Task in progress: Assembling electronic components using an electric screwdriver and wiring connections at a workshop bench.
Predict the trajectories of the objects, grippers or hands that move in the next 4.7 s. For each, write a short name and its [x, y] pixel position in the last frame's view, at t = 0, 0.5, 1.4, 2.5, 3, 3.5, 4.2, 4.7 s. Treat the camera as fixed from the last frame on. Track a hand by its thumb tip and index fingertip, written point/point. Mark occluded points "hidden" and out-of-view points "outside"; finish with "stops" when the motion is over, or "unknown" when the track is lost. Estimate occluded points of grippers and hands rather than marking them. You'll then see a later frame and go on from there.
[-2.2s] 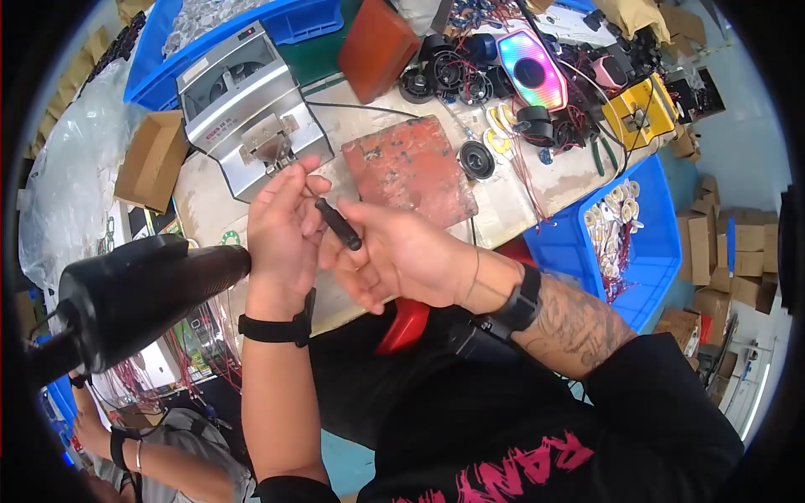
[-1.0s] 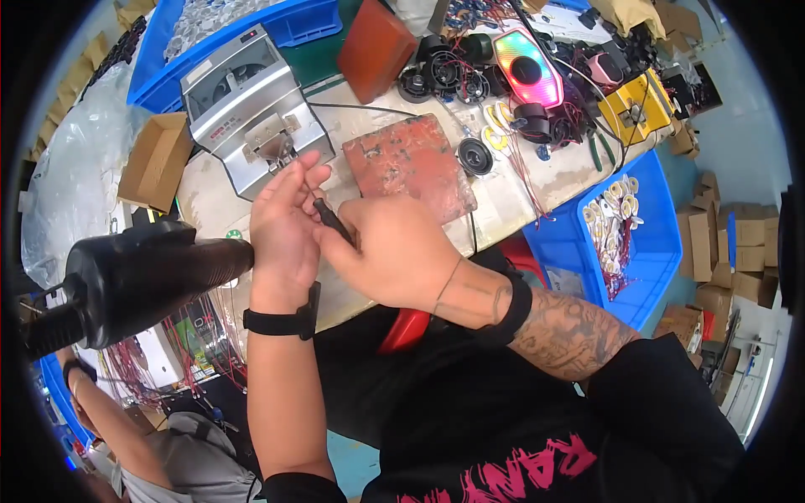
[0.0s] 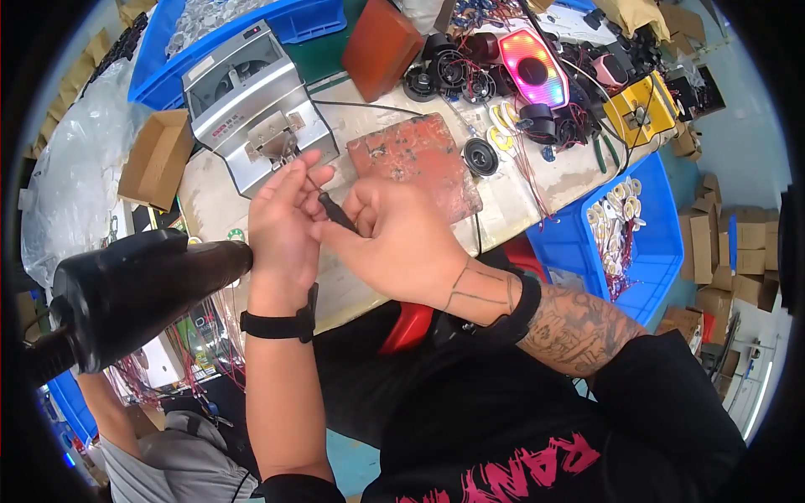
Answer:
small black-handled screwdriver: [327, 204] [328, 207] [331, 197] [324, 192] [335, 188] [327, 185] [300, 118] [310, 119]
left hand: [295, 163]/[314, 156] [295, 163]/[315, 156] [302, 155]/[320, 150] [296, 154]/[311, 147] [296, 153]/[311, 148] [294, 153]/[311, 147] [239, 166]/[224, 159] [288, 170]/[269, 135]
right hand: [329, 230]/[348, 236] [329, 232]/[362, 235] [332, 213]/[346, 236] [341, 184]/[338, 250] [343, 178]/[348, 249] [332, 193]/[340, 232] [309, 136]/[313, 131] [309, 140]/[312, 136]

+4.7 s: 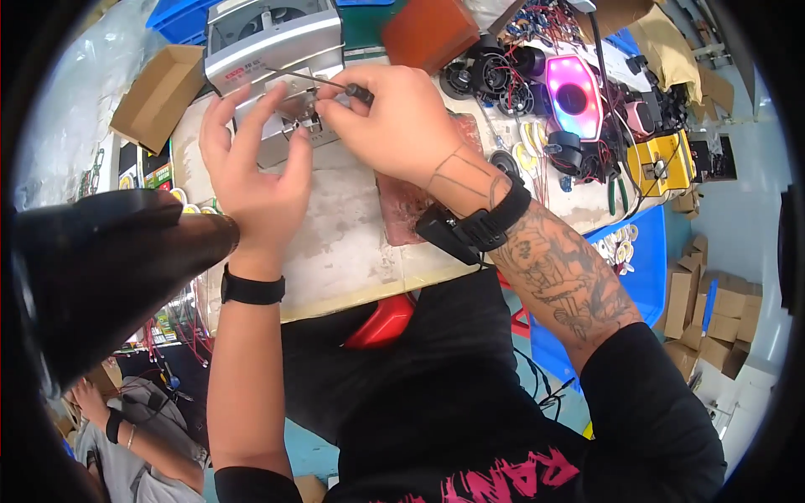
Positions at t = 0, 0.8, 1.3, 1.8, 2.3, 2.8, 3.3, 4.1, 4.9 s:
small black-handled screwdriver: [337, 86] [338, 69] [341, 73] [338, 75] [338, 76] [341, 76] stops

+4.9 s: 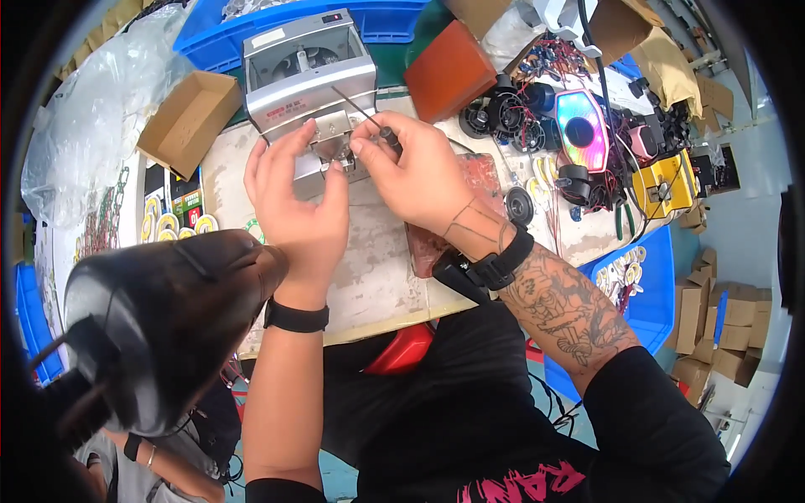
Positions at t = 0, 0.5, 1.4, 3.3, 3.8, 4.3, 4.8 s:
small black-handled screwdriver: [375, 123] [398, 197] [384, 215] [375, 214] [371, 215] [373, 214] [388, 203]
right hand: [361, 149]/[368, 148] [401, 198]/[401, 188] [393, 232]/[397, 236] [370, 220]/[398, 227] [372, 203]/[366, 237] [375, 195]/[372, 247] [385, 215]/[408, 239]

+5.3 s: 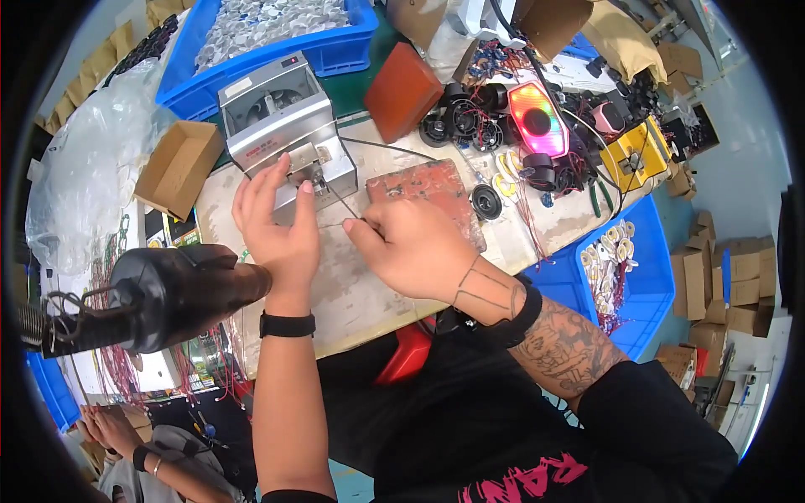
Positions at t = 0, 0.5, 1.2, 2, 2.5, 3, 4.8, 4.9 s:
left hand: [303, 189]/[288, 159] [302, 188]/[287, 159] [302, 188]/[288, 159] [303, 190]/[290, 161] [311, 198]/[319, 203] [335, 191]/[347, 207] [341, 194]/[354, 217] [341, 194]/[354, 217]
right hand: [355, 226]/[379, 245] [354, 226]/[378, 245] [352, 225]/[379, 248] [353, 227]/[376, 251] [357, 200]/[339, 240] [350, 226]/[371, 270] [362, 216]/[367, 272] [363, 216]/[370, 271]

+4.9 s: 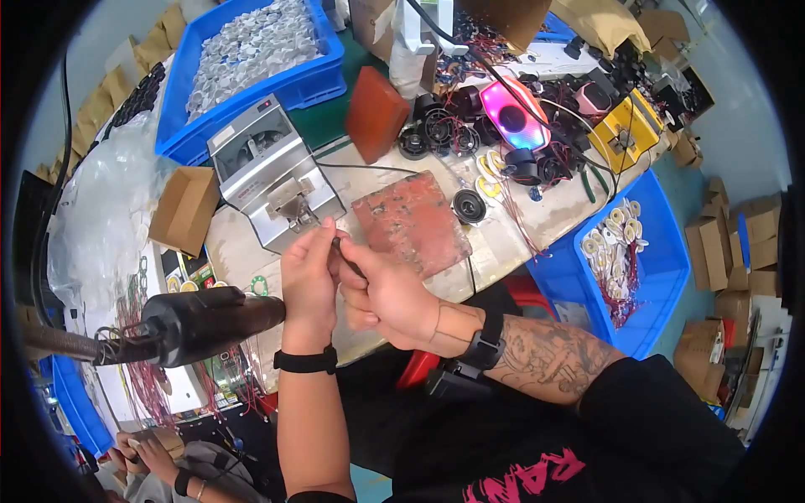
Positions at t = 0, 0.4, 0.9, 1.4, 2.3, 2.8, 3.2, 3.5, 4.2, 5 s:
small black-handled screwdriver: [340, 248] [340, 243] [434, 319] [493, 203] [437, 149] [455, 156] [451, 162] [471, 157] [337, 276] [322, 287]
black hanging electric screwdriver: [209, 321] [209, 321] [209, 321] [209, 321] [209, 321] [209, 321] [309, 260] [430, 281] [288, 319] [288, 319]
left hand: [327, 219]/[343, 238] [298, 238]/[318, 252] [348, 341]/[356, 353] [357, 414]/[358, 417] [384, 424]/[383, 417] [322, 349]/[319, 337] [381, 274]/[357, 253] [444, 318]/[431, 273] [313, 243]/[320, 232] [297, 245]/[296, 233]
right hand: [347, 238]/[359, 286] [349, 244]/[362, 293] [443, 334]/[445, 322] [495, 208]/[501, 197] [447, 158]/[436, 151] [472, 162]/[469, 156] [467, 170]/[462, 157] [475, 164]/[477, 152] [343, 285]/[345, 286] [327, 297]/[332, 293]

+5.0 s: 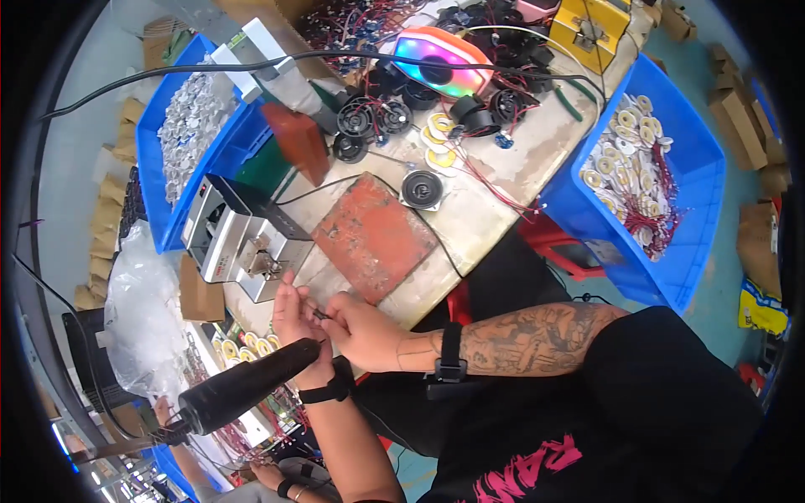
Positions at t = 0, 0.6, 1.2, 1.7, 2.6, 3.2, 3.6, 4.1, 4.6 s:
small black-handled screwdriver: [320, 314] [316, 311] [317, 311] [327, 302] [325, 305] [324, 301] [321, 298] [385, 319] hidden
left hand: [287, 285]/[288, 271] [284, 283]/[289, 271] [285, 284]/[295, 274] [297, 274]/[302, 264] [293, 275]/[298, 266] [297, 275]/[299, 265] [288, 372]/[296, 349] [415, 384]/[421, 376] [447, 334]/[444, 330]
right hand: [326, 322]/[331, 315] [319, 324]/[334, 327] [319, 321]/[334, 328] [333, 311]/[343, 321] [332, 301]/[334, 325] [331, 300]/[334, 324] [331, 305]/[338, 322] [403, 329]/[414, 318] [351, 230]/[340, 146]

